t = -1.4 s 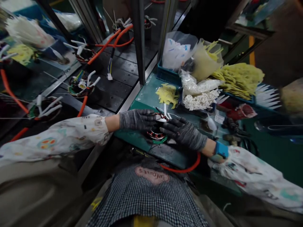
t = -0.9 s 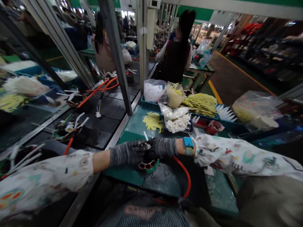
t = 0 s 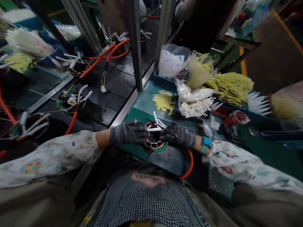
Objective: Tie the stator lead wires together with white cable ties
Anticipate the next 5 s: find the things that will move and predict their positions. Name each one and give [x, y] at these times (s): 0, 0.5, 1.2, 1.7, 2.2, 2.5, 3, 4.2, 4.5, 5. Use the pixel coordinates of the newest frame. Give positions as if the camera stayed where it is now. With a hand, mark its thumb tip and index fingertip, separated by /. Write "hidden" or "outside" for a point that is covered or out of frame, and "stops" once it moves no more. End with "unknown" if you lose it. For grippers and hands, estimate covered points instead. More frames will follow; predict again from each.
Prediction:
curved green circuit board: [161, 149] [165, 149] [184, 157] [181, 139] [180, 145] [185, 137] [174, 136] [172, 136] [181, 130] [160, 137]
curved yellow insulating piece: hidden hidden hidden hidden hidden hidden hidden [140, 94] [148, 143] [147, 141]
left hand: [140, 137]/[147, 144] [145, 125]/[151, 123] [176, 161]/[176, 145] [166, 155]/[168, 135] [166, 140]/[169, 139] [174, 153]/[172, 152] [173, 136]/[166, 135] [145, 103]/[139, 98] [151, 146]/[156, 144] [150, 153]/[156, 147]
right hand: [164, 138]/[160, 140] [166, 150]/[159, 147] [180, 158]/[176, 155] [178, 140]/[179, 138] [173, 144]/[175, 143] [184, 137]/[181, 135] [168, 141]/[164, 137] [166, 139]/[165, 137] [178, 132]/[172, 132] [157, 142]/[156, 137]

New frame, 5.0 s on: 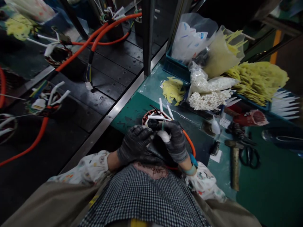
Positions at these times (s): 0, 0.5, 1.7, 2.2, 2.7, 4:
copper-wound stator with orange cable: [154, 123] [154, 122] [156, 135] [156, 136] [157, 138] [172, 140]
left hand: [149, 141]/[156, 136] [152, 122]/[153, 109] [149, 145]/[157, 122] unknown
right hand: [158, 131]/[158, 126] [146, 130]/[146, 125] [142, 154]/[141, 142] [157, 155]/[149, 152] [158, 144]/[163, 130] [174, 145]/[171, 140]

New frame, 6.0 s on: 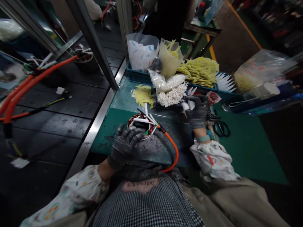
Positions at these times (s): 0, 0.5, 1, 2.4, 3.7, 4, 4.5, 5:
curved green circuit board: [146, 133] [147, 133] [148, 133] [146, 132] hidden [135, 134] [146, 136] [146, 135]
white cable tie: hidden [172, 131] [151, 142] hidden hidden hidden hidden [157, 129]
left hand: [135, 140]/[144, 135] [144, 137]/[145, 134] [146, 139]/[146, 134] [147, 137]/[147, 135] [147, 136]/[147, 135] [136, 135]/[142, 134] [130, 134]/[134, 138] [140, 142]/[136, 137]
right hand: [183, 103]/[187, 99] [185, 119]/[186, 119] [157, 158]/[153, 154] [150, 137]/[146, 138] [140, 125]/[136, 123] [147, 118]/[154, 107] [146, 122]/[137, 116] [165, 124]/[161, 121]

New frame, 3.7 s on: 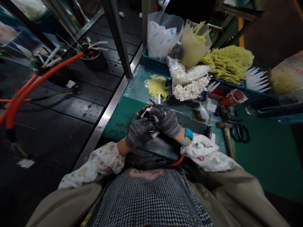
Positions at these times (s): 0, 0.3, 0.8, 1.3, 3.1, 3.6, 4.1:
curved green circuit board: hidden [145, 125] [155, 128] [155, 127] [158, 125] [158, 127] hidden
white cable tie: hidden hidden hidden [167, 123] [169, 118] [170, 118] [173, 118]
left hand: [157, 128]/[156, 128] [146, 126]/[152, 126] [140, 124]/[144, 129] [149, 134]/[146, 128] [151, 133]/[149, 129] [151, 133]/[149, 130] [151, 133]/[154, 128]
right hand: [151, 116]/[147, 114] [159, 110]/[168, 99] [156, 115]/[148, 107] [177, 120]/[173, 115] [156, 141]/[150, 141] [152, 141]/[149, 135] unknown

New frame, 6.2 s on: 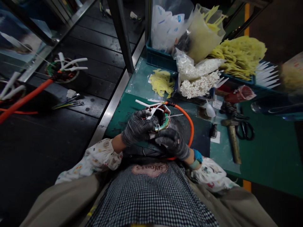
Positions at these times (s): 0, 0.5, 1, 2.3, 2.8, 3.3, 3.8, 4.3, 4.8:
copper-wound stator with orange cable: [158, 119] [156, 118] [157, 118] [169, 130] [173, 125] [175, 122] [169, 127] [164, 134] [164, 134]
curved green circuit board: [164, 124] [162, 126] [163, 123] [172, 135] [174, 133] [175, 130] [173, 135] hidden hidden
small white glue bottle: [210, 110] [210, 109] [218, 116] [184, 146] [192, 135] [205, 131] [215, 111] stops
white cable tie: [176, 115] [173, 115] [176, 115] [190, 138] [190, 134] [190, 130] [188, 141] hidden hidden
white cable tie: hidden [156, 137] [155, 132] [169, 156] [177, 149] [178, 146] [168, 154] [156, 156] [160, 157]
left hand: [156, 131]/[156, 126] [151, 136]/[148, 125] [157, 111]/[158, 103] [166, 130]/[172, 118] [179, 117]/[180, 111] [181, 113]/[181, 109] [165, 131]/[176, 115] [163, 145]/[168, 122] [158, 139]/[169, 124]
right hand: [156, 142]/[153, 141] [206, 109]/[203, 108] [210, 121]/[208, 118] [178, 144]/[175, 139] [186, 133]/[187, 129] [201, 130]/[199, 125] [212, 120]/[229, 104] [165, 137]/[175, 116] [165, 136]/[174, 116]

